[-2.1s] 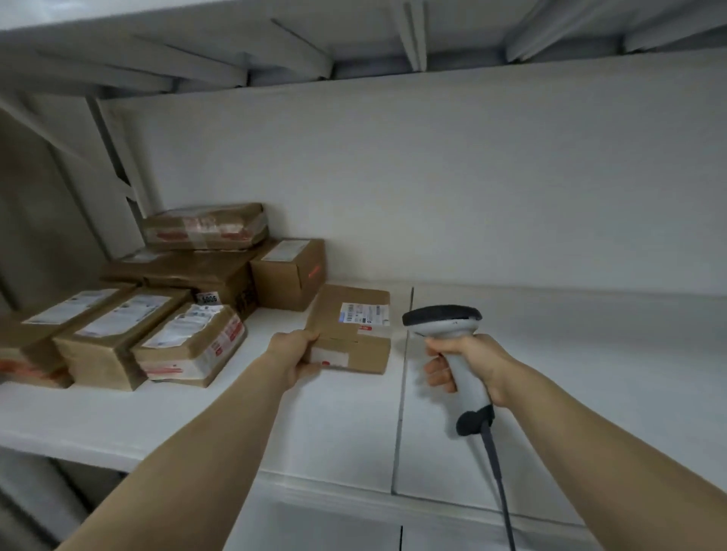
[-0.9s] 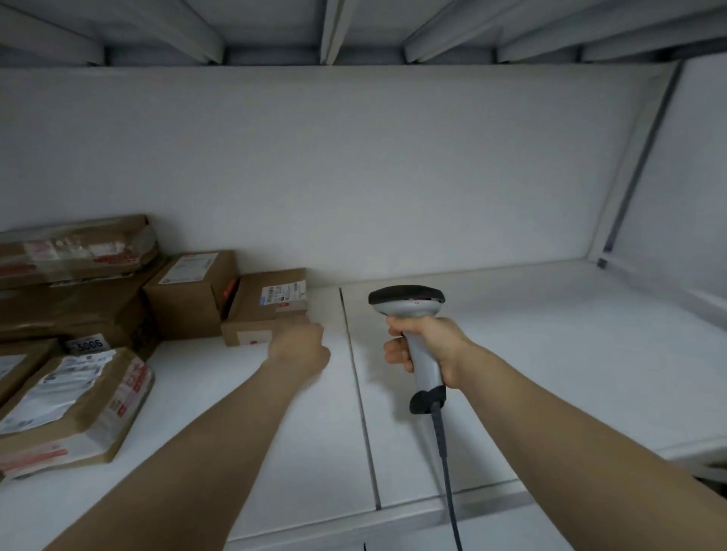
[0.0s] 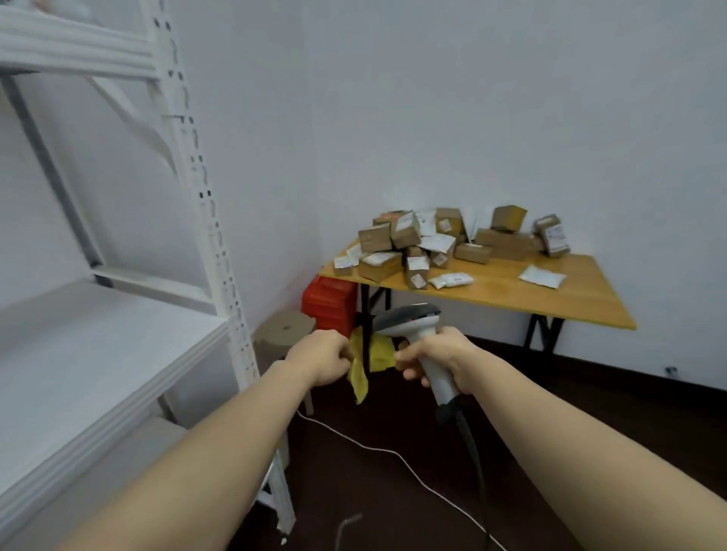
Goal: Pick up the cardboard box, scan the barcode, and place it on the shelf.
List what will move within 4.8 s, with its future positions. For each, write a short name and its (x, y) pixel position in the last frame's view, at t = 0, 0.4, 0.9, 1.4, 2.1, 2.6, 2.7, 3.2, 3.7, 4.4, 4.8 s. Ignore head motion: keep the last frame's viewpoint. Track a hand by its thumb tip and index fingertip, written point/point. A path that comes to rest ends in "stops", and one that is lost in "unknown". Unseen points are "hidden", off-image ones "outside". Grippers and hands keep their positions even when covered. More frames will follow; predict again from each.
gray handheld barcode scanner: (423, 344) (513, 303) (492, 268) (469, 256) (460, 252) (452, 238) (451, 237) (440, 233) (443, 226) (437, 225) (416, 236)
small cardboard box with red-cornered label: (417, 270) (417, 270) (417, 270) (422, 263) (422, 267) (422, 254) (419, 254) (377, 248) (363, 253) stops
left hand: (345, 360)/(354, 358) (422, 308)/(427, 305) (423, 282)/(421, 276) (434, 266)/(417, 264) (436, 265)/(410, 266) (427, 246)/(426, 252) (425, 249)/(416, 252) (387, 243)/(374, 245) (375, 246)/(361, 250) (368, 247)/(356, 250) (366, 251)/(359, 263)
right hand: (395, 360)/(402, 357) (490, 308)/(495, 308) (476, 271)/(479, 273) (459, 258)/(460, 259) (448, 252)/(450, 254) (439, 237)/(434, 242) (437, 237)/(436, 238) (426, 241)/(435, 243) (427, 237)/(442, 235) (423, 235)/(433, 235) (406, 246)/(406, 243)

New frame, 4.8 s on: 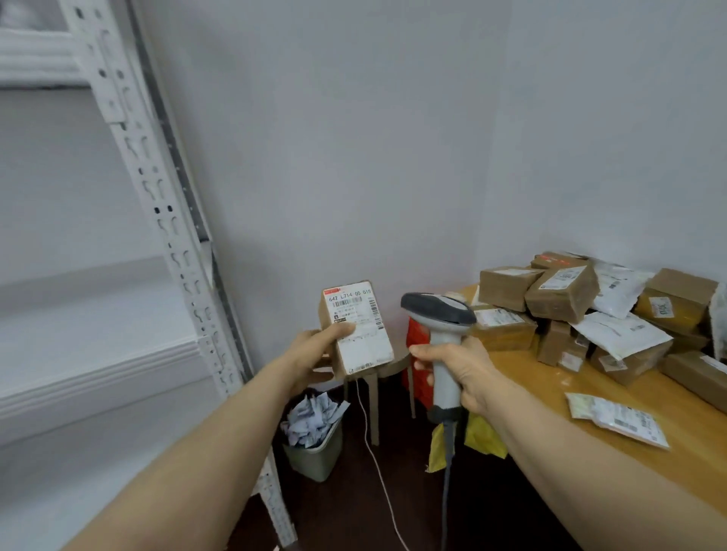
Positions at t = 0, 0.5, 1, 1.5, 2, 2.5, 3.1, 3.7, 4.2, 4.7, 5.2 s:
gray handheld barcode scanner: (444, 340) (197, 392) outside outside outside outside outside outside outside outside outside
small cardboard box with red-cornered label: (356, 329) (108, 405) outside outside outside outside outside outside outside outside outside
left hand: (351, 329)/(348, 340) (106, 394)/(128, 402) outside outside outside outside outside outside outside outside outside
right hand: (407, 352)/(421, 344) (148, 417)/(173, 395) outside outside outside outside outside outside outside outside outside

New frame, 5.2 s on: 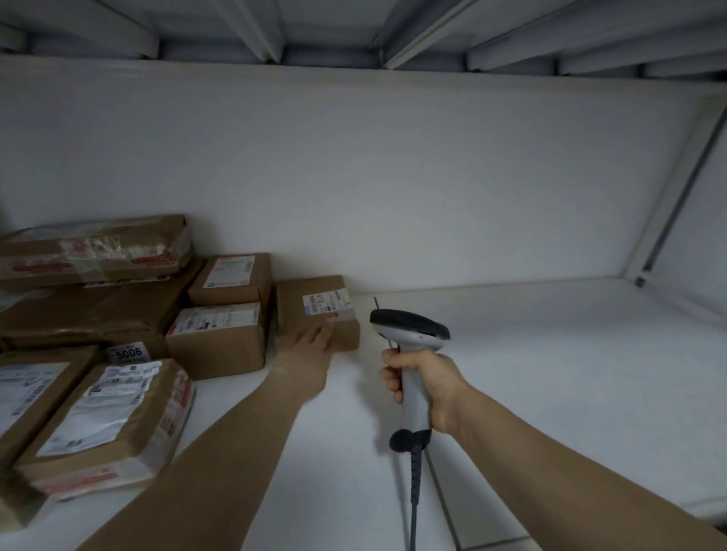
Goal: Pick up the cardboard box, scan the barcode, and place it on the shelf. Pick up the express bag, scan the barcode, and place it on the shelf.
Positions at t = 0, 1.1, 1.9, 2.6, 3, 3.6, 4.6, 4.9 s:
gray handheld barcode scanner: (412, 358) hidden hidden outside outside outside hidden hidden
left hand: (317, 361)/(335, 333) outside outside outside outside outside outside outside
right hand: (383, 367)/(381, 363) outside unknown

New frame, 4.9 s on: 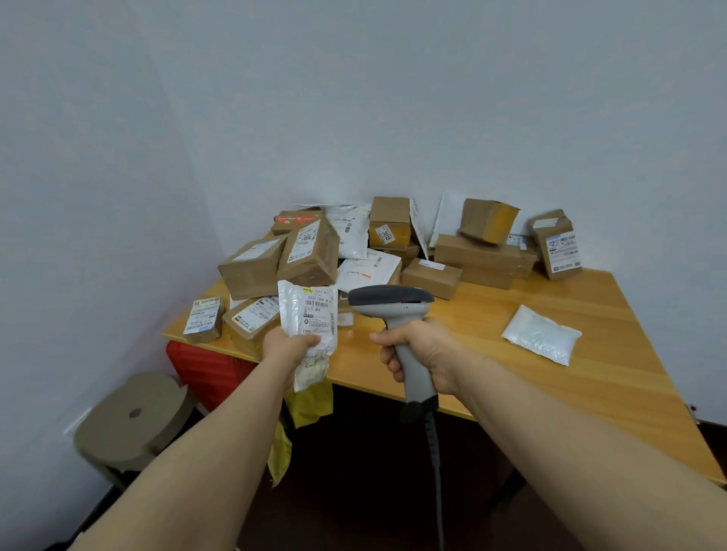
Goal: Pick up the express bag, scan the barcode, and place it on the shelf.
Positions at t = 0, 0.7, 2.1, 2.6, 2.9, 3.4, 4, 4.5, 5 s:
gray handheld barcode scanner: (403, 331) (206, 512) outside outside outside (417, 407) (470, 297) (475, 283) (529, 278)
small white express bag with yellowish end: (309, 329) outside outside outside stops
large white express bag with red logo: (368, 270) (368, 270) (368, 270) (368, 270) (368, 270) (368, 270) (366, 275) (381, 276) (450, 282)
left hand: (318, 341)/(308, 332) outside outside outside outside (287, 451)/(290, 452) (372, 295)/(363, 301) (391, 281)/(387, 280) (473, 335)/(466, 328)
right hand: (368, 342)/(382, 350) outside outside outside outside (393, 434)/(394, 422) (450, 311)/(453, 306) (454, 292)/(456, 289) (498, 287)/(509, 281)

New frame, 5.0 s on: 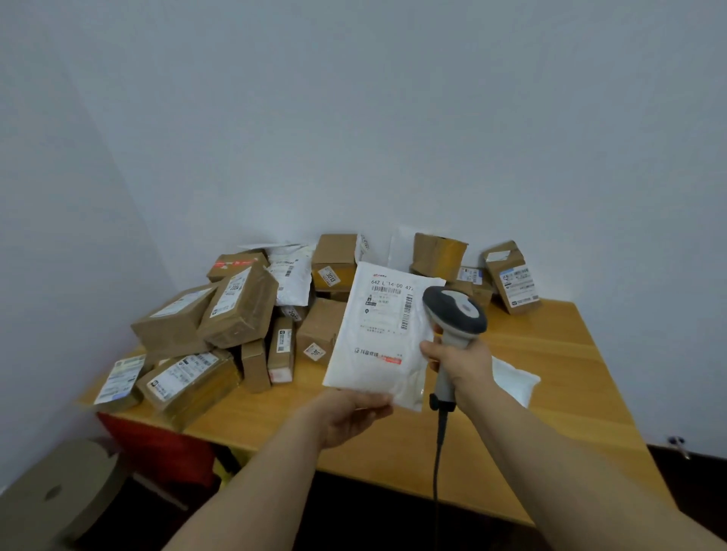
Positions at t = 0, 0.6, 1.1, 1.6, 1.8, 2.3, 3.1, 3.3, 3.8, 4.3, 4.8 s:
gray handheld barcode scanner: (453, 335) (436, 383) (348, 488) outside outside outside hidden hidden outside hidden outside
large white express bag with red logo: (384, 333) (327, 391) (235, 470) (163, 534) outside outside hidden hidden hidden hidden hidden
left hand: (392, 408)/(388, 396) (327, 414)/(317, 390) (229, 493)/(215, 475) outside/(139, 534) outside outside unknown
right hand: (420, 347)/(433, 339) (395, 389)/(409, 379) (303, 533)/(326, 528) outside outside outside unknown

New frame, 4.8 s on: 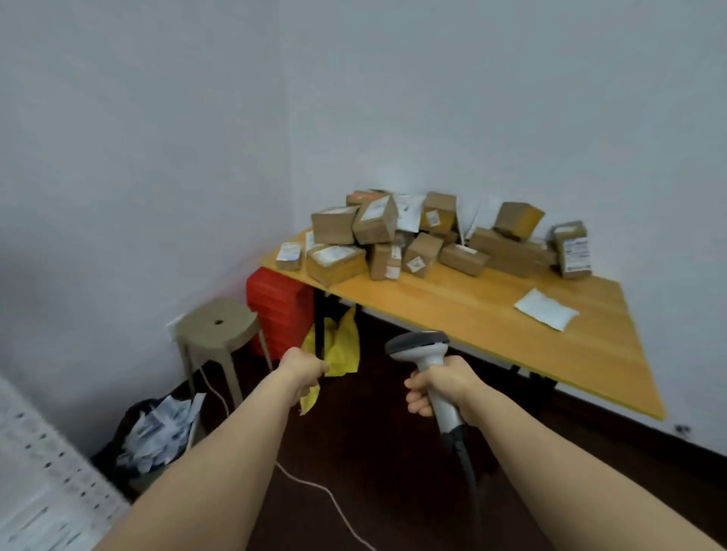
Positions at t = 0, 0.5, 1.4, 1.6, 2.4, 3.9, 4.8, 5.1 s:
gray handheld barcode scanner: (429, 369) (608, 335) (607, 313) (609, 309) (527, 278) (417, 275) (328, 411) outside
glossy white express bag: (546, 309) (546, 309) (538, 311) (549, 283) (457, 271) (355, 295) (263, 438) outside
left hand: (323, 371)/(321, 368) (511, 325)/(494, 318) (563, 322)/(550, 307) (552, 283)/(549, 280) (442, 267)/(442, 261) (331, 269)/(328, 264) (256, 504)/(257, 483) outside
right hand: (410, 388)/(413, 387) (585, 345)/(591, 340) (587, 315)/(591, 313) (588, 311)/(592, 309) (509, 288)/(512, 285) (411, 295)/(413, 292) (303, 450)/(308, 425) outside

